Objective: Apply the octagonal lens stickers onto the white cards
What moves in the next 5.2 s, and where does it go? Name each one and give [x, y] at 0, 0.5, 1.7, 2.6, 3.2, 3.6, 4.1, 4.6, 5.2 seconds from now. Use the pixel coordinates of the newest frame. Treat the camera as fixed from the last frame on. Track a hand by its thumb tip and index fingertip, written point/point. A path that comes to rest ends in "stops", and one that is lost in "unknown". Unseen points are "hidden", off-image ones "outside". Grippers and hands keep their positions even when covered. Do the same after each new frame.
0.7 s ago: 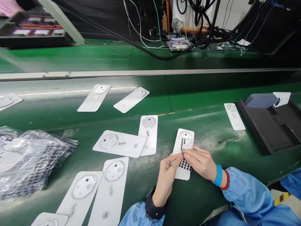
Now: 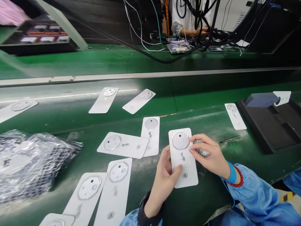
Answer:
clear sheet of small black stickers: [202, 159] [202, 159] [194, 158] [197, 161] [194, 161] [193, 162] [195, 163] [196, 165] [193, 159]
white card with octagonal lens: [183, 158] [181, 164] [164, 165] [188, 171] stops
left hand: [185, 162]/[176, 145] [184, 159]/[179, 157] [165, 152]/[155, 147] [192, 156]/[194, 156] [190, 156]/[192, 154] [189, 155]/[192, 154] [190, 154]/[193, 154] [188, 154]/[186, 156] [188, 152]/[185, 155]
right hand: [193, 149]/[191, 152] [190, 154]/[181, 155] [192, 150]/[188, 141] [195, 154]/[189, 152] [196, 155]/[189, 155] [198, 160]/[190, 156] [195, 158]/[189, 155] [193, 156]/[190, 158] [193, 155]/[186, 152]

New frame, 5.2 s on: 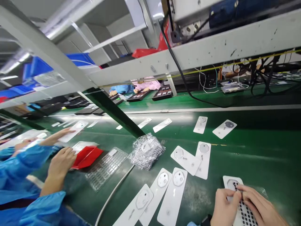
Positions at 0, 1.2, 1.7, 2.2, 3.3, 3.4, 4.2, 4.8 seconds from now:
clear sheet of small black stickers: [247, 207] [266, 192] [266, 192] [266, 192] [253, 196] [254, 195] [248, 198] [248, 204]
white card with octagonal lens: [239, 204] outside outside [255, 214] outside stops
white card with octagonal lens: [225, 129] [225, 129] [225, 129] [225, 129] [240, 125] [233, 133] [242, 204] [242, 204]
left hand: [239, 192]/[235, 196] [246, 202]/[250, 214] [243, 201]/[246, 220] unknown
right hand: [246, 203]/[236, 192] [261, 214]/[245, 199] [264, 208]/[260, 184] [257, 219]/[249, 186] [252, 193]/[253, 178] [252, 193]/[251, 183] [250, 195]/[242, 193] [246, 201]/[243, 204]

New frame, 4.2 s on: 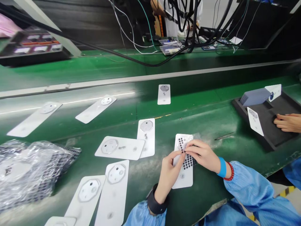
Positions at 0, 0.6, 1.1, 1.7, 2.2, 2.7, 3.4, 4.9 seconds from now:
clear sheet of small black stickers: [187, 154] [188, 157] [191, 156] [191, 156] [191, 156] [190, 153] [188, 156] [195, 144]
white card with octagonal lens: [183, 161] [183, 161] [174, 157] [179, 161] [181, 166] [162, 162] [186, 166] [187, 172]
left hand: [185, 154]/[187, 154] [182, 152]/[187, 159] [174, 153]/[172, 146] [180, 156]/[180, 154] [181, 158]/[179, 156] [159, 153]/[157, 147] [183, 154]/[187, 155] [182, 162]/[185, 152]
right hand: [188, 151]/[183, 152] [187, 156]/[185, 159] [184, 150]/[183, 153] [187, 159]/[179, 156] [191, 156]/[184, 148] [188, 150]/[187, 149] [186, 156]/[182, 158] [190, 164]/[182, 160]

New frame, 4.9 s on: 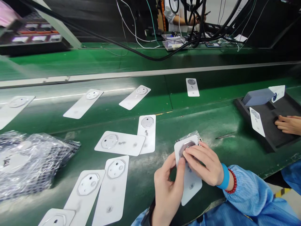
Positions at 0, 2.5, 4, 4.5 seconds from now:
clear sheet of small black stickers: [193, 138] [193, 138] [191, 161] [196, 155]
white card with octagonal lens: [189, 169] [258, 120] stops
white card with octagonal lens: [192, 87] [209, 83] [185, 150] [167, 161]
left hand: [184, 159]/[187, 150] [214, 81]/[210, 79] [189, 156]/[193, 160] [167, 163]/[150, 148]
right hand: [191, 162]/[183, 157] [214, 138]/[211, 130] [191, 158]/[189, 160] [201, 151]/[199, 154]

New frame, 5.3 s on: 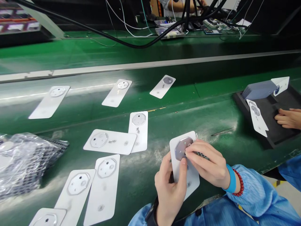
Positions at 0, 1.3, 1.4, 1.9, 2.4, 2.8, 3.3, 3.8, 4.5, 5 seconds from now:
clear sheet of small black stickers: [200, 151] [188, 152] [186, 154] [189, 160] [188, 158] [201, 148] stops
white card with octagonal lens: [185, 164] [165, 168] [179, 169] [179, 169] [179, 169] [171, 169] [182, 172] [182, 183] [184, 186] [179, 165]
left hand: [184, 161]/[182, 152] [168, 154]/[171, 151] [178, 154]/[179, 150] [183, 152]/[187, 153] [178, 150]/[180, 152] [173, 159]/[171, 150] [183, 160]/[184, 152] [176, 162]/[182, 159] [178, 162]/[183, 165] [177, 144]/[179, 148]
right hand: [193, 159]/[185, 158] [189, 147]/[190, 150] [190, 149]/[189, 151] [186, 155]/[180, 157] [186, 153]/[184, 156] [182, 153]/[180, 156] [186, 153]/[178, 157] [189, 170]/[176, 162] [193, 170]/[179, 164] [186, 165]/[178, 154]

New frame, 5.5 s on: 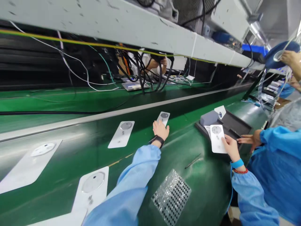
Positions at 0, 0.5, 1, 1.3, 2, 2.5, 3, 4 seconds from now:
clear sheet of small black stickers: [171, 196] [171, 196] [168, 193] [167, 209] [174, 210] [187, 191] stops
white card with octagonal lens: [163, 121] [162, 119] [133, 193] [149, 205] [149, 205] outside [151, 209] [148, 218]
left hand: [169, 125]/[165, 120] [167, 118]/[163, 117] [136, 195]/[142, 187] [158, 200]/[159, 201] [160, 203]/[162, 202] outside/[111, 214] [156, 213]/[148, 202] [155, 208]/[146, 220]
right hand: [221, 139]/[220, 136] [200, 152]/[199, 144] [169, 188]/[166, 188] [163, 197]/[158, 190] [159, 203]/[157, 209] [165, 199]/[163, 204] [163, 200]/[151, 203] [167, 221]/[151, 208]

